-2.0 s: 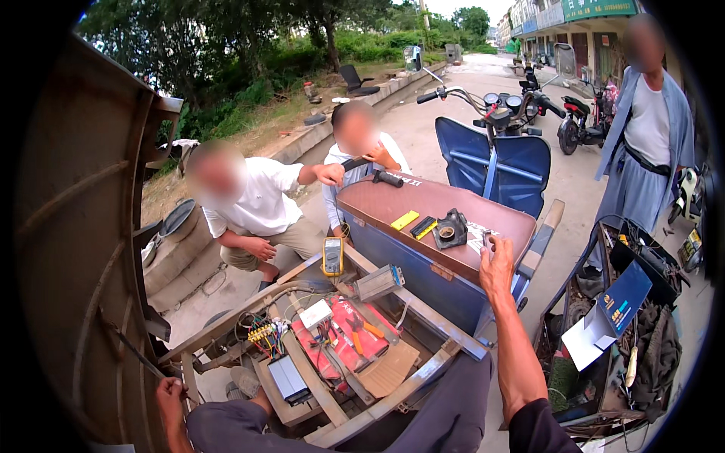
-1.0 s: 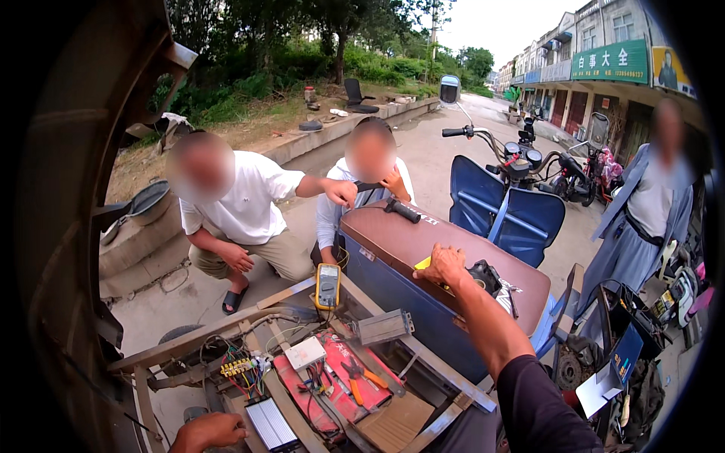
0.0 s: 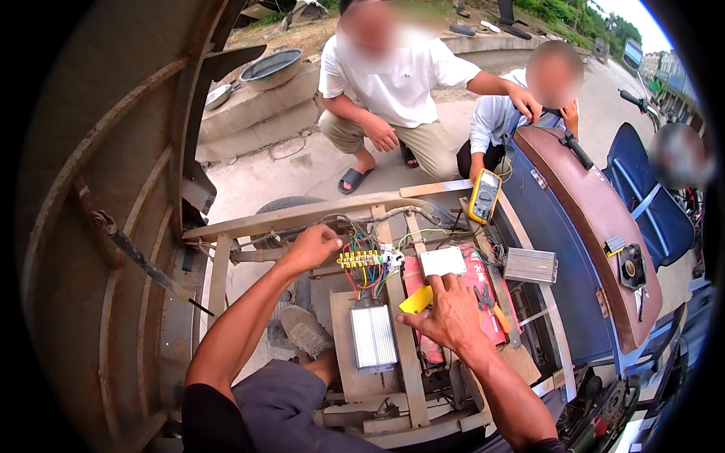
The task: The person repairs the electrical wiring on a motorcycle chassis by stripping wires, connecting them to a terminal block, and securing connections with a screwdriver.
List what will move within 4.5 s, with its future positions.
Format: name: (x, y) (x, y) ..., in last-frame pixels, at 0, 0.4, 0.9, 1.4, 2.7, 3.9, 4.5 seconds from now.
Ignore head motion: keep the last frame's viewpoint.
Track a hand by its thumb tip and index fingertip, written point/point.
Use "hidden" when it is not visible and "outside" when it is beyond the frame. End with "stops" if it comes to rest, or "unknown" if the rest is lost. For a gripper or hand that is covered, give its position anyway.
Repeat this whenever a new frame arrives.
yellow plastic terminal cover: (417, 300) (398, 282) (367, 272) (357, 245) (355, 260) stops
left hand: (341, 249)/(332, 245) (359, 257)/(361, 257) (349, 251)/(346, 248) (346, 252)/(348, 251) (341, 256)/(348, 255) (341, 253)/(345, 250) (344, 266)/(347, 246)
right hand: (406, 319)/(433, 281) (384, 297)/(413, 265) (353, 287)/(382, 258) (362, 270)/(386, 239) (382, 263)/(376, 260) (376, 257)/(378, 259) (378, 255)/(379, 258)

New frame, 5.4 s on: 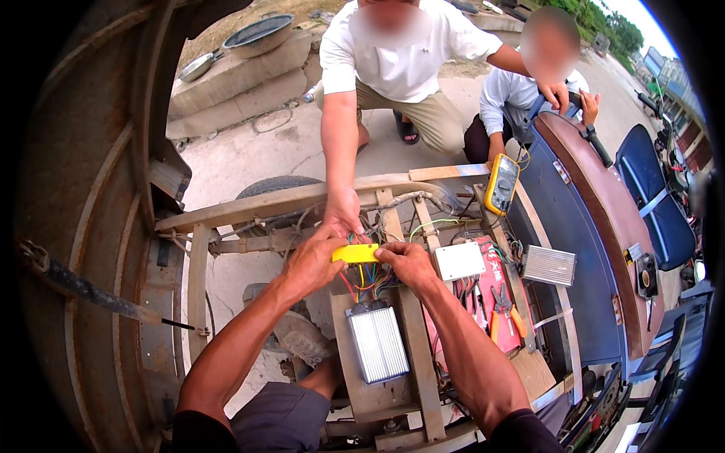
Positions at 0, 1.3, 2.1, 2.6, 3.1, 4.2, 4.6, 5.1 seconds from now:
yellow plastic terminal cover: (356, 254) (336, 251) (352, 247) (360, 245) (334, 231) (375, 239) (366, 245) (364, 247)
wooden-handled screwdriver: hidden hidden hidden hidden hidden (639, 367) (468, 295) (392, 266)
left hand: (346, 265)/(346, 244) (326, 253)/(332, 244) (336, 244)/(340, 243) (342, 239)/(346, 241) (321, 224)/(326, 227) (354, 240)/(352, 241) stops
right hand: (377, 252)/(380, 252) (363, 242)/(372, 237) (568, 370)/(572, 364) (552, 403)/(558, 393) unknown

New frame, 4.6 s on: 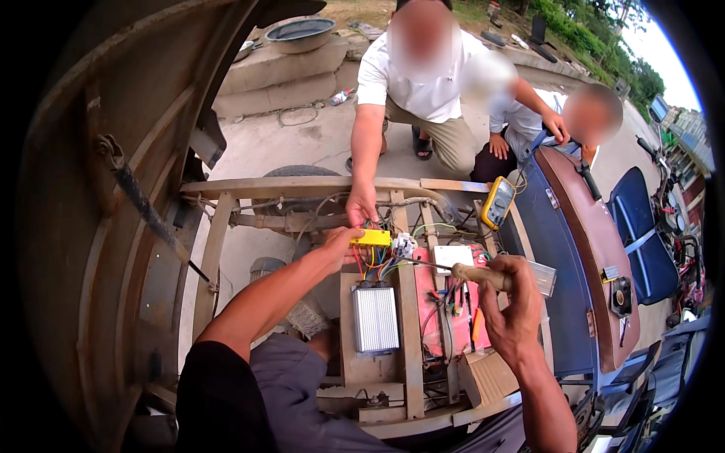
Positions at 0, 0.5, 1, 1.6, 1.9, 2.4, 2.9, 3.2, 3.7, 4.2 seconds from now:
wooden-handled screwdriver: (455, 270) (397, 243) (393, 239) (394, 236) (393, 236) (386, 228) (399, 227) (384, 226) (379, 223) (369, 222)
right hand: (489, 284)/(498, 267) (421, 251)/(427, 233) (417, 246)/(422, 228) (420, 239)/(426, 224) (419, 239)/(425, 224) (408, 226)/(415, 211) (426, 219)/(435, 210) (410, 225)/(412, 210) (395, 219)/(399, 202) (384, 225)/(379, 203)

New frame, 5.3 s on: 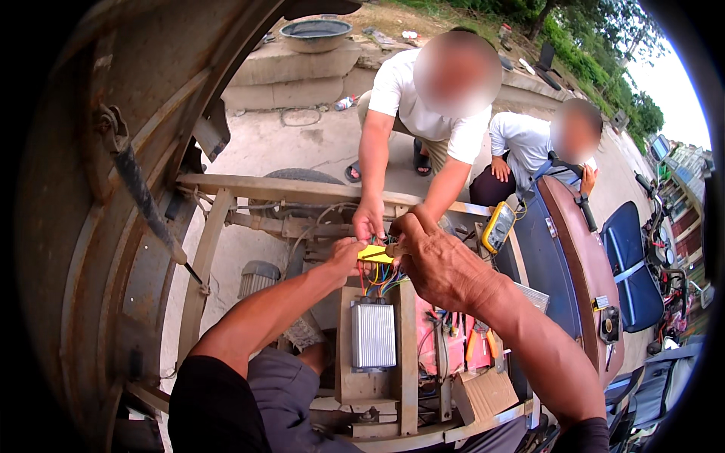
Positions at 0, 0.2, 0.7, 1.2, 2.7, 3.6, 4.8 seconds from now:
wooden-handled screwdriver: (390, 250) (389, 255) (394, 255) (395, 252) (400, 253) (431, 245) (426, 243)
right hand: (397, 255)/(400, 232) (414, 261)/(416, 243) (405, 261)/(409, 246) (404, 263)/(409, 241) (411, 260)/(413, 243) (450, 245)/(453, 238) (445, 250)/(445, 234)

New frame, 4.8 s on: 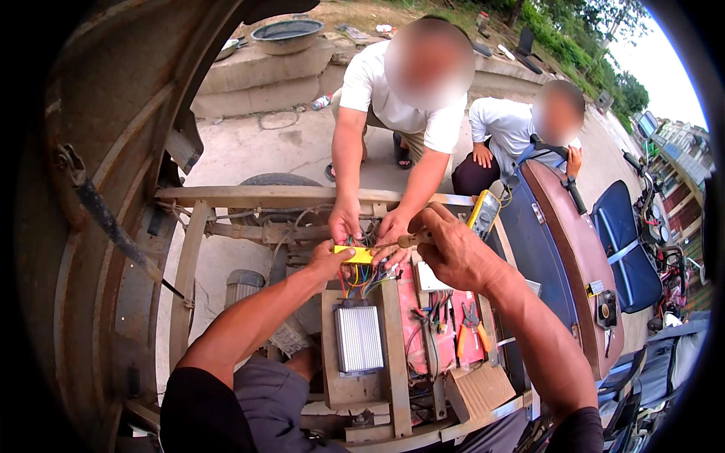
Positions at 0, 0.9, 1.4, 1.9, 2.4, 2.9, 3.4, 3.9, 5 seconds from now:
right hand: (422, 247)/(421, 231) (425, 249)/(427, 235) (418, 245)/(416, 227) (409, 234)/(414, 222) (418, 237)/(423, 223) (417, 234)/(429, 227) (418, 234)/(423, 220) (414, 231)/(424, 220) (416, 243)/(422, 233)

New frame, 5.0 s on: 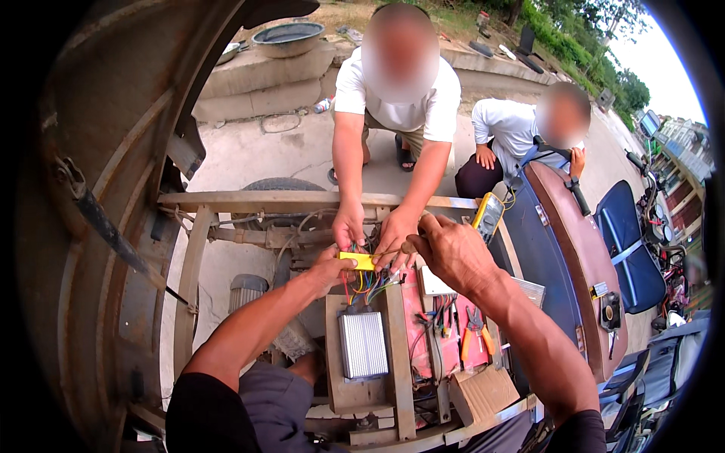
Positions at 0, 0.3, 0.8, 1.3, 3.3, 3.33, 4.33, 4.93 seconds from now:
wooden-handled screwdriver: (406, 248) (407, 248) (402, 248) (398, 258) (406, 268) (406, 268) (400, 281) (388, 278)
left hand: (356, 263)/(353, 255) (353, 263)/(350, 254) (351, 263)/(353, 251) (347, 248)/(361, 255) stops
right hand: (419, 248)/(426, 238) (417, 248)/(427, 234) (415, 244)/(427, 236) (417, 258)/(426, 250) (431, 269)/(436, 265) (431, 270)/(435, 265) (420, 290)/(425, 283) (416, 296)/(402, 277)

